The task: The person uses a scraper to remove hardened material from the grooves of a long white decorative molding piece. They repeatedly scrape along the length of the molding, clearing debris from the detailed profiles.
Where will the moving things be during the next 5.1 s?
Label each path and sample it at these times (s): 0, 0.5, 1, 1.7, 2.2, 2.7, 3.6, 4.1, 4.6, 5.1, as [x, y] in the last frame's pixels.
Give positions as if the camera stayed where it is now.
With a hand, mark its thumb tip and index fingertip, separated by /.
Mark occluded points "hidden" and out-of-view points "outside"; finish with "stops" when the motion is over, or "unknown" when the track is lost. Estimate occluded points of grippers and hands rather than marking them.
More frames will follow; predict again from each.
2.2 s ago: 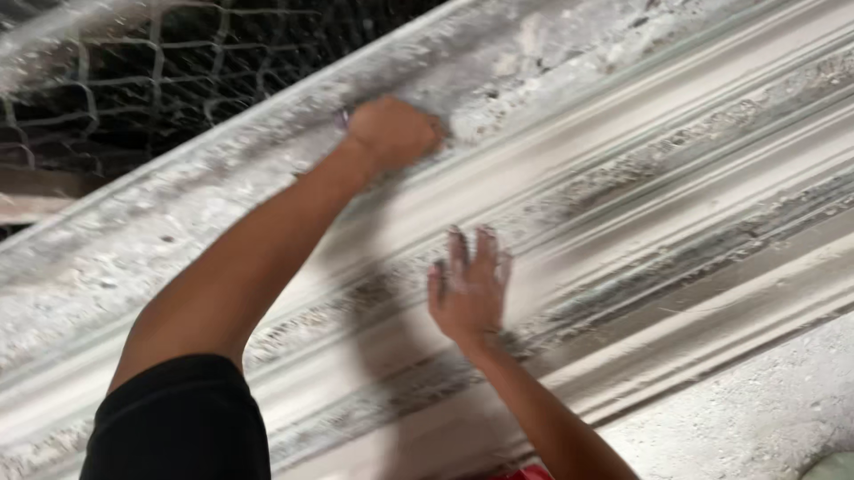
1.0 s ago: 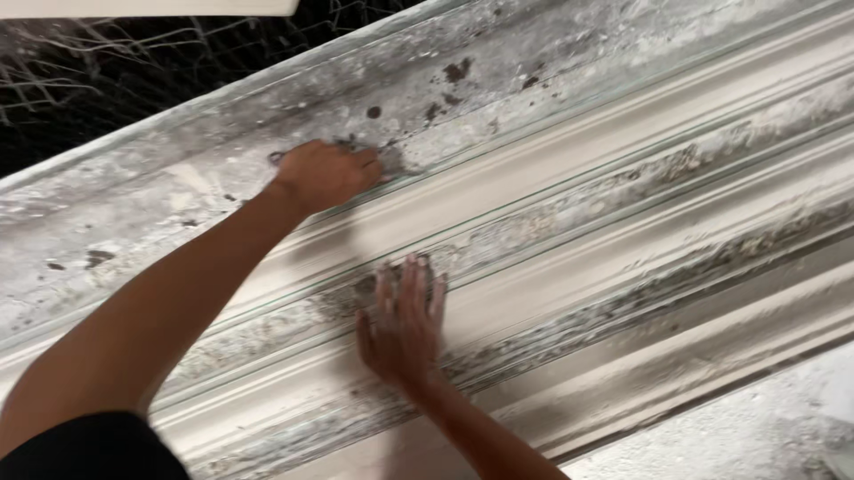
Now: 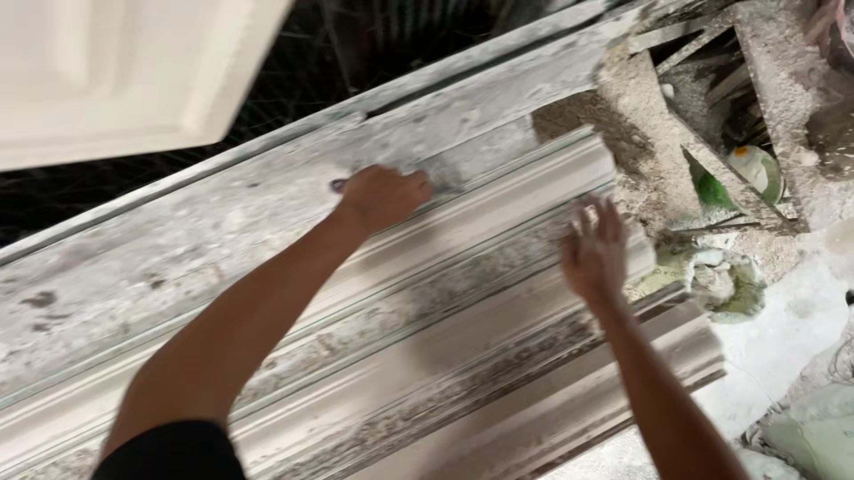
metal scraper with purple handle: [392, 185] [495, 148] outside outside outside outside outside outside outside outside
left hand: [410, 197]/[417, 195] [519, 147]/[515, 138] outside outside outside outside outside outside outside outside
right hand: [568, 227]/[577, 202] [544, 237]/[551, 210] [457, 273]/[454, 256] outside outside outside outside outside outside outside

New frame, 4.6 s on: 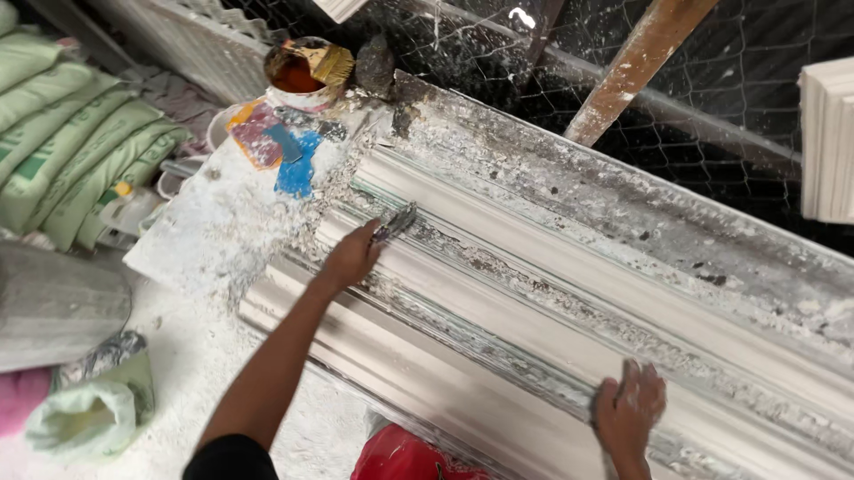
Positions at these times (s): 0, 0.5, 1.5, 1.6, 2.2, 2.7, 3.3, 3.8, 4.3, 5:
metal scraper with purple handle: [388, 228] [462, 255] [481, 272] [507, 283] [669, 354] [823, 432] outside outside outside outside
left hand: [385, 242]/[386, 222] [442, 261]/[453, 263] [462, 284]/[478, 277] [481, 295]/[495, 287] [644, 363]/[643, 356] [807, 444]/[793, 438] outside outside outside outside
right hand: [611, 379]/[630, 358] [599, 426]/[627, 417] [586, 435]/[612, 431] [580, 433]/[607, 428] outside outside outside outside outside outside

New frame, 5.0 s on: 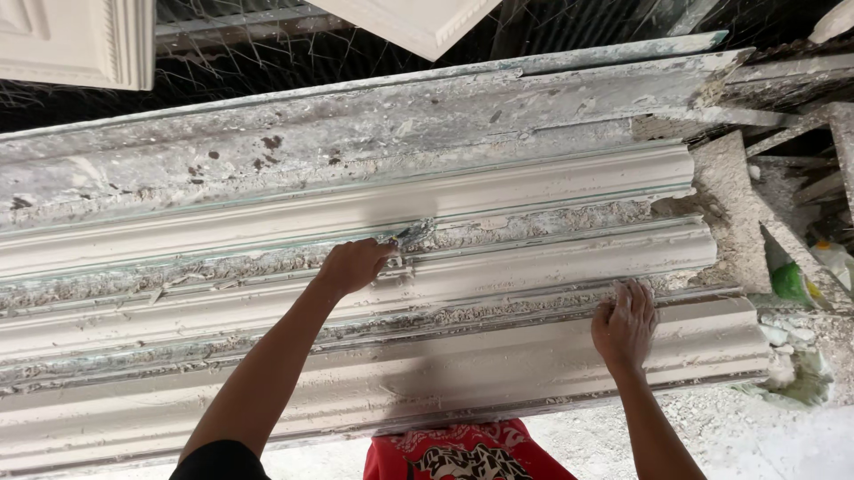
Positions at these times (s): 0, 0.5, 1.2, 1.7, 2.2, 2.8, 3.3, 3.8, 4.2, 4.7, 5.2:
metal scraper with purple handle: [400, 239] [431, 244] [503, 239] [642, 226] [681, 235] [541, 255] [390, 253] [359, 334] [270, 403] outside outside
left hand: [388, 257]/[396, 250] [423, 263]/[430, 254] [489, 259]/[495, 255] [629, 252]/[626, 243] [672, 246]/[669, 240] [539, 277]/[538, 246] [381, 261]/[380, 242] [361, 356]/[350, 336] [277, 426]/[267, 408] outside outside
right hand: [606, 301]/[619, 282] [601, 306]/[617, 286] [628, 302]/[645, 284] [624, 309]/[644, 285] [622, 311]/[644, 289] [620, 309]/[642, 286] [624, 304]/[646, 275] [612, 281]/[629, 261] [413, 318]/[415, 309] [129, 413]/[139, 396] outside

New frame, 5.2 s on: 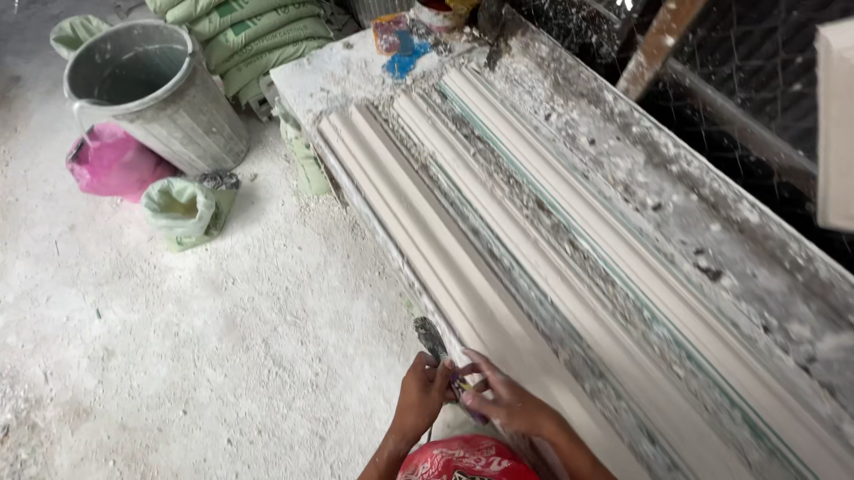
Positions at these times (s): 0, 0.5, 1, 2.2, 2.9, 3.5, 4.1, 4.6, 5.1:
metal scraper with purple handle: [442, 360] [493, 231] [497, 214] [445, 144] [421, 134] [445, 148] [460, 175] [468, 182] [491, 216]
left hand: [448, 361]/[444, 372] [474, 226]/[466, 201] [478, 211]/[483, 204] [416, 177]/[426, 161] [409, 142]/[422, 145] [437, 145]/[448, 147] [439, 160]/[466, 172] [446, 166]/[469, 179] [468, 203]/[486, 211]
right hand: [468, 392]/[468, 352] [492, 249]/[500, 232] [496, 220]/[503, 213] [437, 146]/[444, 160] [429, 126]/[415, 138] [559, 362]/[579, 368] [555, 378]/[579, 389] stops

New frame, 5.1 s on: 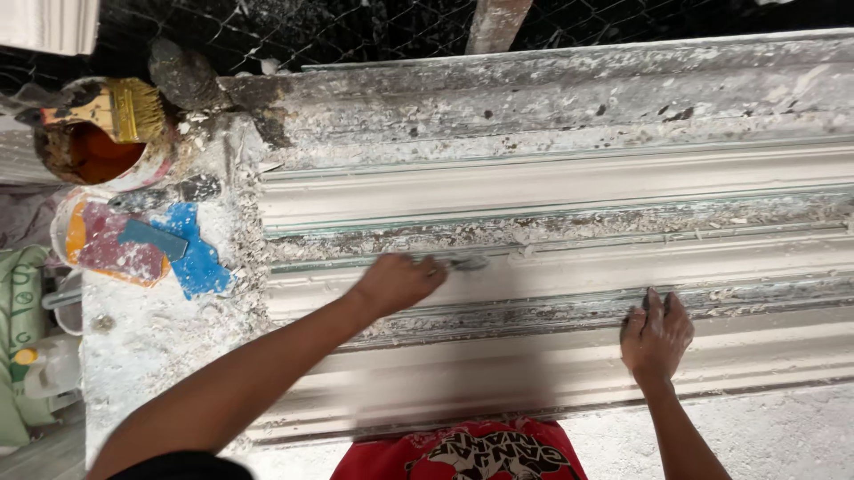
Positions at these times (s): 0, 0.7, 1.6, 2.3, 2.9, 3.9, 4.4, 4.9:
metal scraper with purple handle: [447, 265] [455, 266] [473, 269] [485, 269] [487, 271] [533, 267] [484, 247] [470, 241]
left hand: [417, 280]/[439, 266] [427, 274]/[446, 264] [445, 279]/[464, 266] [477, 281]/[495, 268] [466, 282]/[489, 269] [513, 274]/[530, 266] [479, 259]/[471, 242] [478, 251]/[472, 230]
right hand: [637, 309]/[652, 289] [637, 315]/[651, 298] [637, 320]/[652, 302] [636, 323]/[652, 304] [634, 322]/[650, 302] [630, 317]/[646, 296] [605, 311]/[628, 292] [734, 297]/[759, 280]

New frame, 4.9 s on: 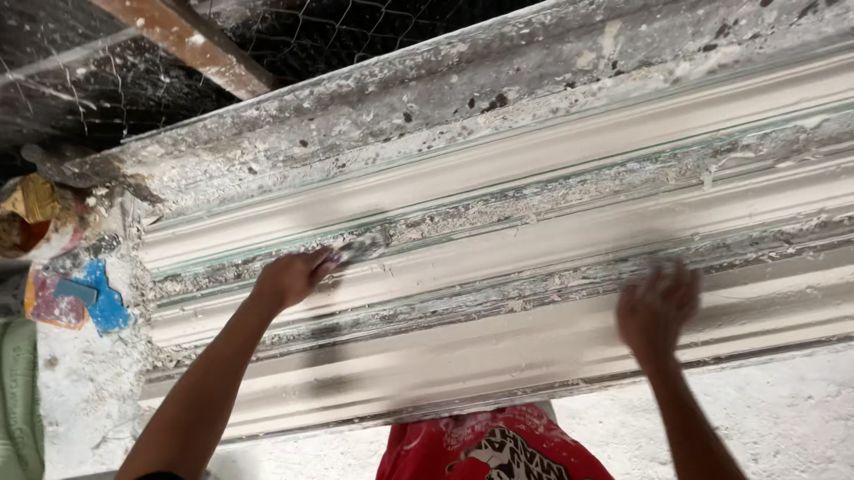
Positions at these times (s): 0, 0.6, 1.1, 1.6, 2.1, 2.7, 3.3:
metal scraper with purple handle: [340, 257] [434, 250] [570, 224] [501, 226] [417, 240] [487, 222] [580, 211]
left hand: [345, 266]/[347, 246] [399, 278]/[424, 251] [554, 237]/[566, 225] [486, 234]/[487, 230] [408, 252]/[414, 233] [487, 227]/[478, 212] [544, 223]/[574, 209]
right hand: [625, 277]/[652, 254] [632, 275]/[652, 250] [641, 276]/[655, 251] [636, 272]/[658, 246] [630, 274]/[652, 250] [775, 241]/[801, 215] [812, 228]/[834, 203]

